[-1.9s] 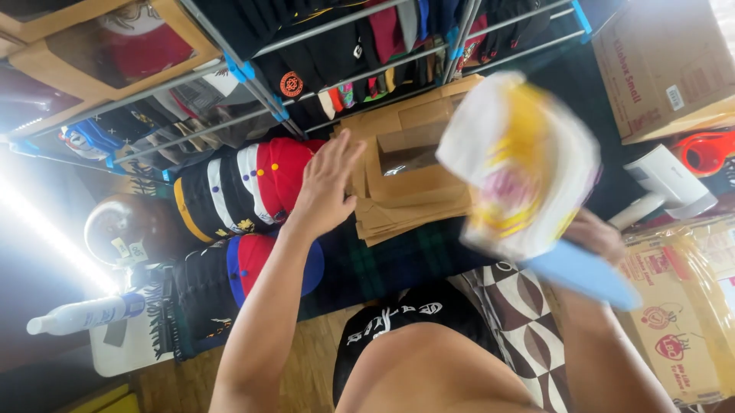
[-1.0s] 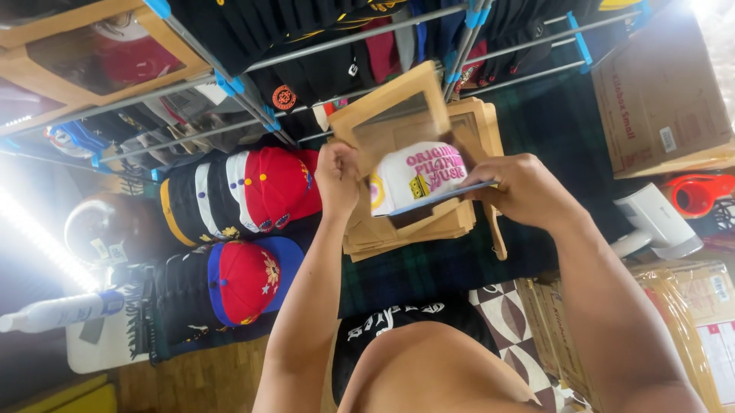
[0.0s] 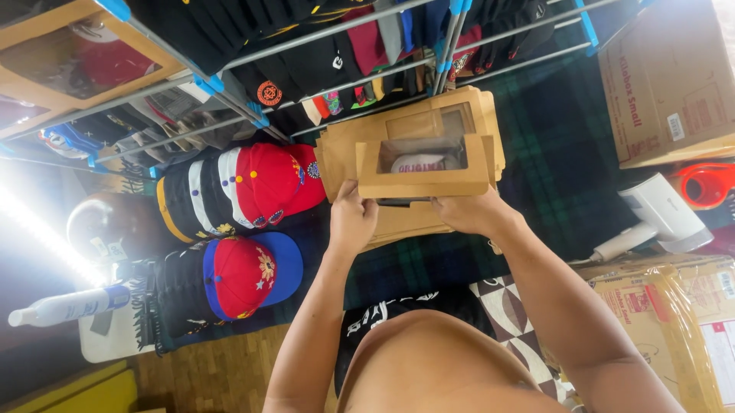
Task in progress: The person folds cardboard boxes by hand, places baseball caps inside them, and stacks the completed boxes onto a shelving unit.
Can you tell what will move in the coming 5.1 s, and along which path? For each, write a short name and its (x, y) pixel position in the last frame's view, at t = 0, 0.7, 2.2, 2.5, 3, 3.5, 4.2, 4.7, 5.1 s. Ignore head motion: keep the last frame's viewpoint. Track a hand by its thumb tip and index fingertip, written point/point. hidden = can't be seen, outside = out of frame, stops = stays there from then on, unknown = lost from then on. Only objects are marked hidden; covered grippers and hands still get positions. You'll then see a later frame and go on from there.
white cap with pink lettering and light blue brim: (419, 166) (387, 200) stops
brown cardboard cap box with window: (423, 174) (394, 195) (383, 195) (382, 190) (385, 190) (386, 193) (390, 190) stops
left hand: (368, 201)/(374, 188) (359, 217)/(344, 172) (353, 230)/(315, 212) (346, 219)/(334, 206) (341, 226)/(346, 216) (362, 229)/(361, 220) (392, 224)/(391, 224) (389, 221)/(376, 226) (385, 218)/(354, 205)
right hand: (432, 197)/(431, 196) (430, 173)/(423, 155) (424, 205)/(420, 189) (424, 198)/(425, 185) (431, 208)/(425, 201) (430, 217)/(427, 209) (431, 214)/(429, 206) (432, 214)/(430, 205) (430, 219)/(429, 213)

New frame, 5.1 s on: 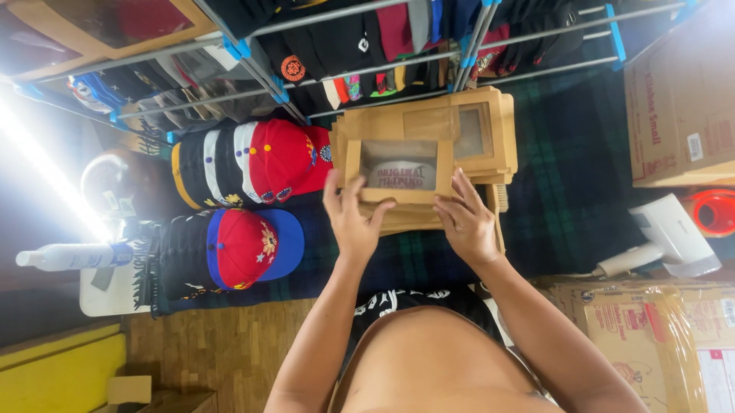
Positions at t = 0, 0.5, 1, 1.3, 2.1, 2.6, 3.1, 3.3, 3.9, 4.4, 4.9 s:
white cap with pink lettering and light blue brim: (401, 176) (397, 175) (336, 187) (97, 140) outside outside outside hidden hidden hidden hidden
brown cardboard cap box with window: (399, 171) (395, 176) (332, 192) (74, 140) outside outside outside hidden hidden hidden hidden
brown cardboard cap box with window: (434, 125) (434, 125) (434, 125) (434, 125) (434, 125) (434, 125) (434, 125) (434, 125) (434, 125) (423, 164) (425, 166)
left hand: (389, 198)/(360, 181) (362, 205)/(348, 193) (312, 252)/(294, 225) (156, 241)/(65, 232) outside outside (123, 139)/(40, 76) (215, 224)/(190, 182) (250, 260)/(228, 232) (371, 216)/(351, 191) (355, 205)/(354, 202)
right hand: (433, 204)/(433, 197) (441, 196)/(452, 170) (407, 214)/(408, 178) (246, 219)/(216, 202) outside outside (237, 154)/(234, 114) (301, 217)/(305, 189) (409, 189)/(446, 178) (438, 202)/(470, 182) (445, 200)/(475, 182)

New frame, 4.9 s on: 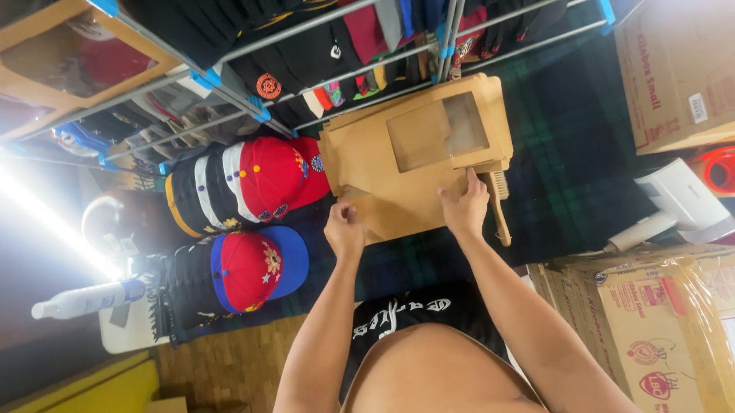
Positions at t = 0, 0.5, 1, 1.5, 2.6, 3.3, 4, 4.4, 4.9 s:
brown cardboard cap box with window: (413, 161) (353, 191) (315, 201) (376, 197) (363, 207) (357, 195) (354, 198) (340, 201) (330, 220)
left hand: (349, 209)/(349, 206) (319, 230)/(313, 230) (380, 249)/(386, 255) (409, 241)/(417, 243) (392, 234)/(375, 213) (363, 215)/(340, 158) (357, 216)/(343, 198) (355, 225)/(340, 206) (300, 207)/(291, 192)
right hand: (440, 192)/(468, 170) (421, 187)/(478, 156) (386, 213)/(402, 169) (390, 198)/(422, 141) (401, 227)/(382, 224) (394, 256)/(387, 245) (380, 217)/(393, 191) (368, 219)/(365, 207) (356, 242)/(351, 228)

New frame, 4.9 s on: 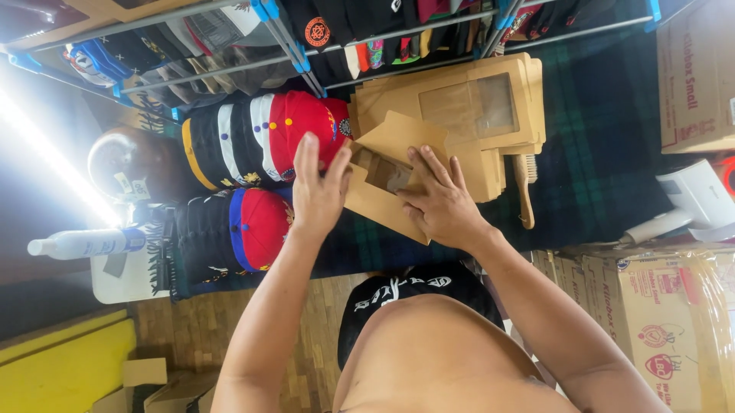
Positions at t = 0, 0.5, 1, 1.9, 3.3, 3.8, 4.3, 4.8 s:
brown cardboard cap box with window: (393, 178) (392, 186) (394, 191) (354, 212) (356, 208) (341, 210) (353, 174) (370, 171)
left hand: (349, 165)/(346, 146) (369, 189)/(384, 155) (376, 183)/(375, 169) (353, 205)/(347, 177) (354, 200)/(348, 169) (369, 236)/(313, 177) (314, 242)/(287, 194) (301, 190)/(319, 181)
right hand: (403, 207)/(397, 193) (405, 216)/(399, 205) (404, 216)/(400, 185) (351, 210)/(360, 173) (363, 187)/(363, 175) (378, 181)/(367, 177) (422, 198)/(398, 184) (347, 257)/(366, 204)

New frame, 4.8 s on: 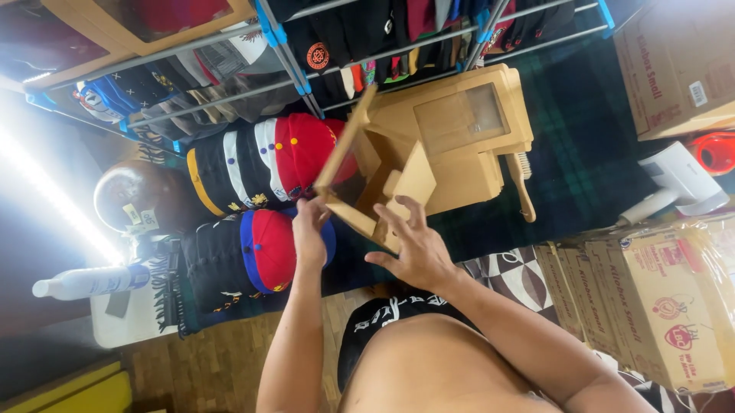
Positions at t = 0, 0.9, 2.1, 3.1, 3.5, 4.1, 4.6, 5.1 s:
brown cardboard cap box with window: (377, 178) (340, 218) (328, 202) (338, 191) (370, 160) (438, 140) (443, 135) (427, 155)
left hand: (313, 202)/(327, 193) (288, 228)/(296, 230) (296, 209)/(279, 210) (291, 203)/(289, 194) (326, 187)/(316, 145) (387, 163)/(388, 120) (404, 168)/(394, 130) (293, 247)/(247, 246)
right hand: (368, 258)/(381, 204) (463, 176)/(457, 191) (379, 191)/(388, 187) (391, 178)/(396, 187) (423, 152)/(428, 153) (493, 141)/(477, 117) (488, 140)/(477, 109) (461, 148)/(478, 133)

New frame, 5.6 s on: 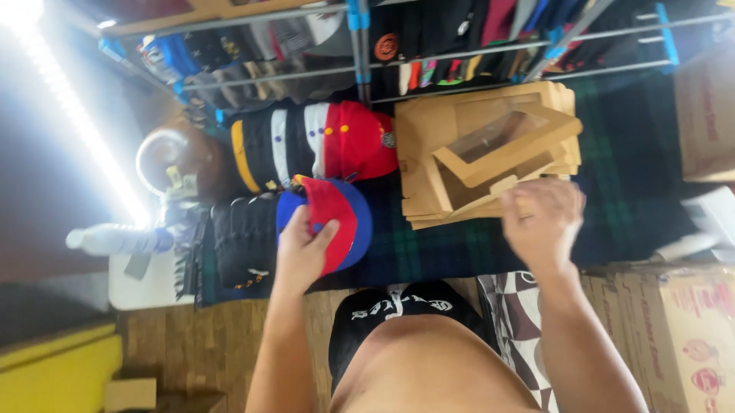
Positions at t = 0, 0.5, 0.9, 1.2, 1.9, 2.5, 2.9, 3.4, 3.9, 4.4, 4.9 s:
brown cardboard cap box with window: (496, 163) (496, 163) (498, 154) (481, 85) (494, 140) (504, 141) (506, 141) (509, 145) (512, 137) (515, 135) (515, 128)
red cap with blue brim and gold sun emblem: (333, 224) (475, 185) outside (615, 137) (558, 115) (635, 101) stops
left hand: (335, 226)/(327, 222) (355, 149)/(404, 135) (447, 178)/(453, 169) (443, 164)/(441, 119) (439, 164)/(451, 163) (446, 158)/(450, 131) (458, 144)/(452, 125) (456, 160)/(452, 157) (456, 170)/(437, 151) (460, 158)/(452, 153) (462, 172)/(460, 161)
right hand: (504, 193)/(506, 199) (554, 209)/(538, 213) outside (667, 151)/(615, 149) (541, 147)/(535, 132) (557, 132)/(572, 107) (537, 160)/(546, 145) (537, 150)/(572, 94) (536, 158)/(542, 143) (543, 148)/(557, 138) (540, 159)/(546, 146)

